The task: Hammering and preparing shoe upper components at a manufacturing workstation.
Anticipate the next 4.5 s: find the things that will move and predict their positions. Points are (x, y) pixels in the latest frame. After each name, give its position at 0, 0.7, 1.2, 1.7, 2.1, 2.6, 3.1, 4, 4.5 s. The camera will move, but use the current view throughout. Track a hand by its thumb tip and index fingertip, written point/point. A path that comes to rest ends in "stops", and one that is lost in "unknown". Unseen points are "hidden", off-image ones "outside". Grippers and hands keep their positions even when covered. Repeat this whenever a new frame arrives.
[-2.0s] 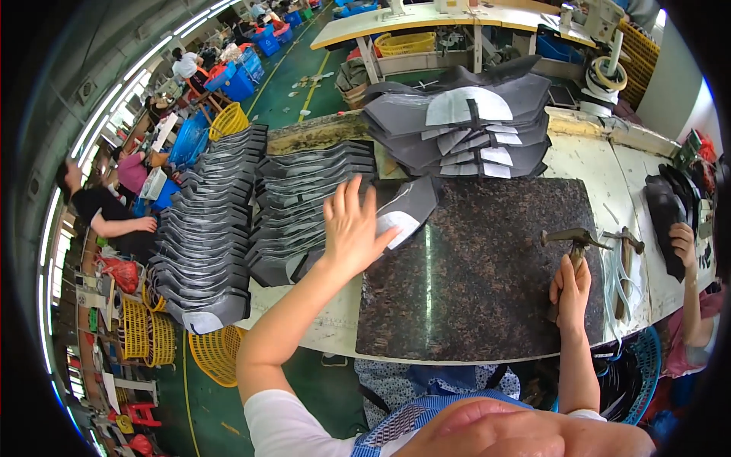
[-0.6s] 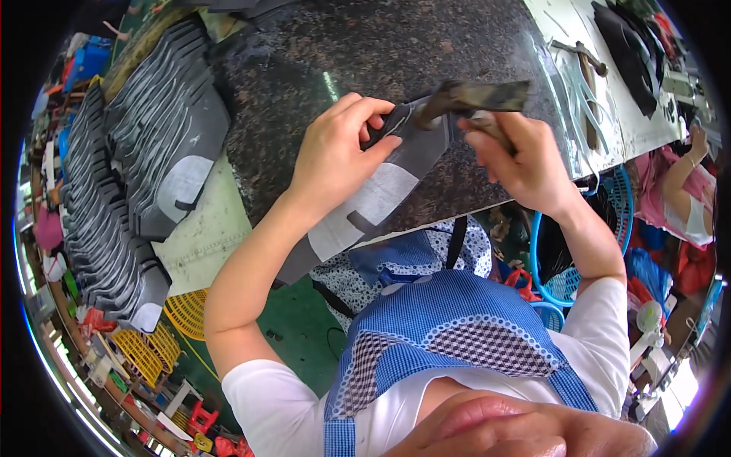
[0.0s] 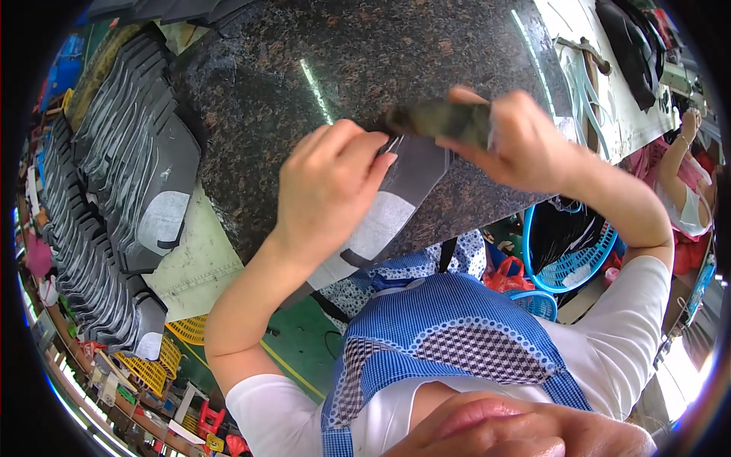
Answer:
metal hammer with wooden handle: (451, 121) (459, 144) (462, 147) (445, 94) (416, 152) (432, 81) (403, 125) (404, 99) (397, 175)
grey shoe upper with white patch: (363, 234) (361, 238) (365, 245) (374, 213) (371, 212) (389, 182) (395, 173) (394, 148) (390, 134)
left hand: (381, 160)/(383, 139) (362, 192)/(365, 173) (368, 206)/(366, 195) (373, 187)/(362, 167) (369, 186)/(358, 178) (365, 183)/(358, 181) (362, 185)/(358, 178) (341, 220)/(337, 199) (336, 225)/(317, 229)
right hand: (456, 142)/(464, 124) (453, 176)/(440, 152) (442, 169)/(442, 150) (446, 142)/(457, 131) (432, 171)/(436, 150) (429, 136)/(425, 117) (416, 157)/(428, 145) (406, 173)/(409, 153) (387, 217)/(377, 202)

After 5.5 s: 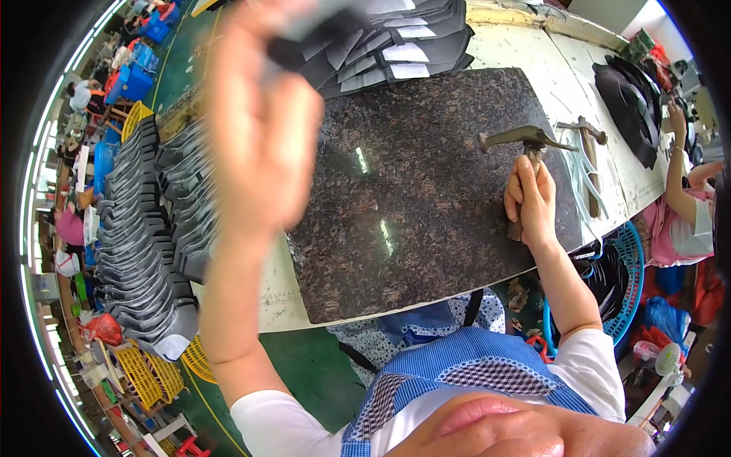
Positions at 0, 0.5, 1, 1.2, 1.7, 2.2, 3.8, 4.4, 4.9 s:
metal hammer with wooden handle: (531, 142) (513, 134) (516, 134) (514, 138) (387, 208) (472, 181) (459, 254) (465, 207) (464, 180)
grey shoe upper with white patch: (314, 25) hidden hidden hidden hidden (335, 4) hidden hidden hidden
grey shoe upper with white patch: hidden hidden (236, 243) (317, 346) (301, 304) (367, 330) (395, 289) (398, 271) (408, 275)
left hand: (332, 96)/(331, 25) (271, 145)/(234, 98) (249, 264)/(229, 267) (300, 353)/(289, 338) (263, 293)/(252, 271) (392, 311)/(394, 290) (407, 254)/(405, 243) (410, 238)/(405, 225) (400, 268)/(401, 247)
right hand: (523, 156)/(516, 174) (508, 155)/(508, 172) (510, 154)/(513, 174) (507, 163)/(504, 178) (387, 280)/(388, 241) (442, 251)/(459, 213) (464, 255)/(466, 236) (468, 219)/(464, 198) (456, 235)/(457, 214)

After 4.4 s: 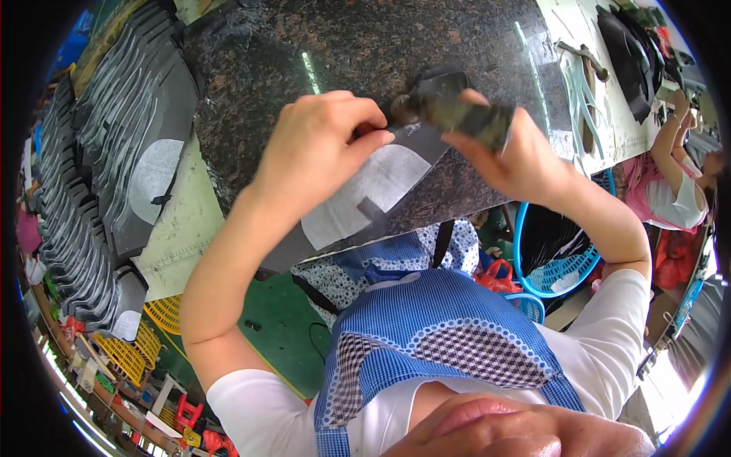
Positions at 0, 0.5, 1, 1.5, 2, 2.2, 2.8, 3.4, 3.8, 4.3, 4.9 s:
metal hammer with wooden handle: (457, 114) (460, 79) (428, 121) (415, 185) (427, 137) (439, 75) (426, 167) (410, 215) (516, 65) (557, 66) (539, 56)
grey shoe upper with white patch: (363, 192) (376, 198) (364, 215) (372, 210) (402, 153) (410, 138) (413, 121) (408, 128) (407, 124) outside (356, 1)
left hand: (379, 148)/(373, 131) (365, 186)/(367, 160) (351, 207)/(339, 202) (344, 211)/(336, 207) (358, 176)/(359, 166) (363, 162)/(358, 158) (344, 201)/(340, 187) (337, 218)/(323, 209) (347, 209)/(331, 190) outside (166, 183)/(136, 168)
right hand: (460, 130)/(457, 102) (444, 148)/(447, 122) (434, 179)/(429, 158) (426, 187)/(413, 166) (425, 144)/(438, 126) (425, 133)/(443, 112) (419, 188)/(419, 174) (410, 221)/(397, 201) (478, 113)/(476, 115) (546, 83)/(531, 99) (533, 77)/(520, 90)

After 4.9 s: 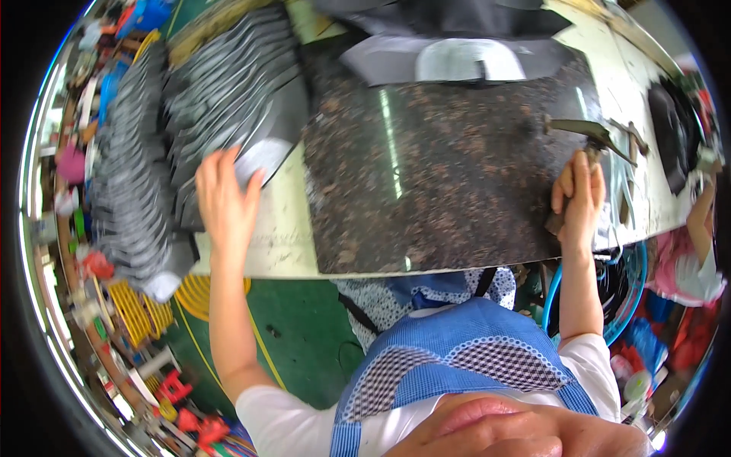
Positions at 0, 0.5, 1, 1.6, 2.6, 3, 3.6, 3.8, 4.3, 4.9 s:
metal hammer with wooden handle: (594, 136) (589, 135) (589, 150) (551, 157) (522, 212) (547, 140) (536, 146) (515, 186) (489, 221) (495, 169)
grey shoe upper with white patch: (258, 163) (367, 308) (439, 244) (462, 245) (452, 253) (459, 221) (453, 231) (455, 234) (451, 238) (470, 222)
left hand: (258, 169)/(234, 144) (370, 321)/(365, 281) (486, 181)/(484, 169) (476, 194)/(482, 184) (457, 216)/(463, 206) (456, 199)/(460, 173) (445, 212)/(442, 196) (443, 213)/(441, 205) (429, 232)/(429, 221) (434, 226)/(438, 216)
right hand: (586, 154)/(575, 164) (584, 164)/(565, 160) (557, 189)/(564, 174) (538, 190)/(549, 175) (527, 218)/(530, 199) (536, 180)/(539, 165) (518, 195)/(523, 181) (508, 217)/(518, 199) (496, 221)/(500, 206) (499, 209)/(504, 204)

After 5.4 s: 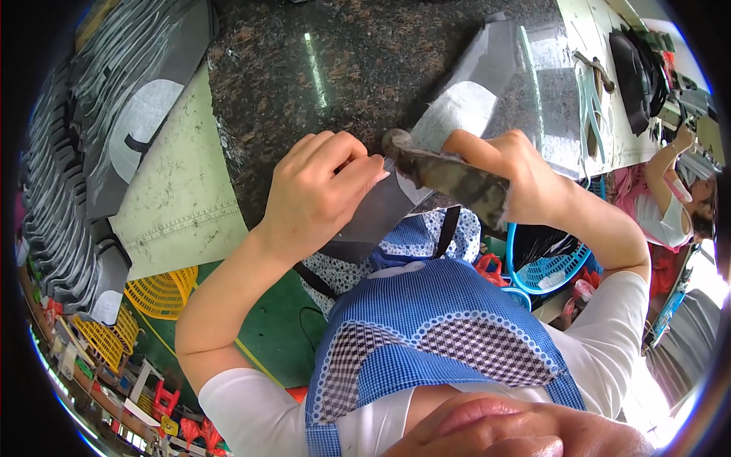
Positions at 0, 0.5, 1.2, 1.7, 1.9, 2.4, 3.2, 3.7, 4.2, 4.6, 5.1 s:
metal hammer with wooden handle: (448, 175) (488, 127) (447, 135) (434, 163) (418, 185) (589, 100) (580, 89) (572, 77) (522, 74) (516, 113) (501, 89)
grey shoe upper with white patch: (443, 135) (459, 119) (448, 102) (449, 98) (454, 101) outside (429, 0) stops
grey shoe upper with white patch: (143, 127) (143, 127) (143, 127) (143, 127) (143, 127) (143, 127) (143, 127) (153, 135) (338, 226) (353, 198) (385, 199)
left hand: (377, 176)/(375, 164) (375, 175)/(378, 152) (363, 194)/(350, 180) (360, 194)/(349, 202) (360, 198)/(355, 193) (418, 21)/outside (307, 41)/outside (168, 118)/(143, 130) (378, 216)/(388, 144) (416, 131)/(415, 104) (411, 137)/(424, 116)
right hand: (454, 162)/(459, 143) (469, 159)/(461, 139) (435, 192)/(425, 161) (431, 190)/(430, 166) (431, 188)/(444, 174) (574, 110)/(556, 117) (566, 106)/(555, 107) (555, 95)/(546, 97) (529, 142)/(497, 105) (507, 147)/(510, 133) (489, 131)/(499, 110)

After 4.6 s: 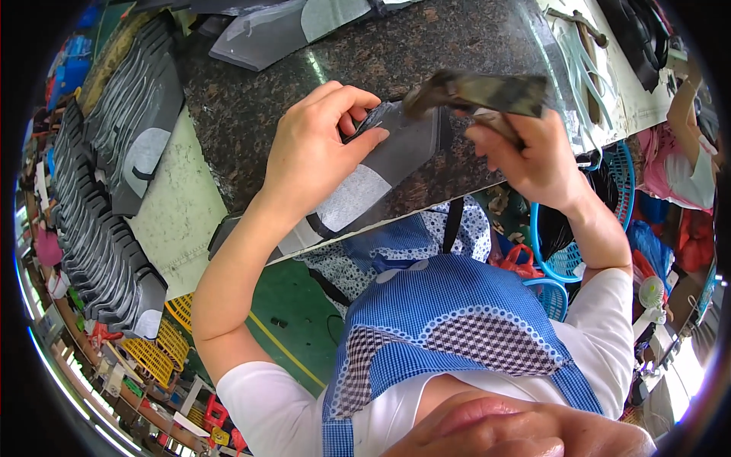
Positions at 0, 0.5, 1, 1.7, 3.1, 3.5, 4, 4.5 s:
metal hammer with wooden handle: (477, 94) (449, 73) (458, 84) (436, 98) (439, 66) (413, 114) (404, 169) (386, 208)
grey shoe upper with white patch: (329, 211) (357, 204) (350, 208) (356, 183) (378, 157) (386, 141) (390, 134) (383, 127)
left hand: (382, 136)/(375, 111) (379, 143)/(385, 120) (366, 162)/(371, 139) (366, 142)/(358, 126) (347, 175)/(346, 162) (342, 173)/(335, 164) (336, 187)/(330, 173) (328, 207)/(314, 196)
right hand: (474, 133)/(477, 117) (447, 121)/(452, 96) (452, 145)/(440, 109) (445, 119)/(441, 98) (420, 121)/(419, 103) (412, 139)/(411, 116) (406, 171)/(394, 147) (391, 199)/(379, 181)

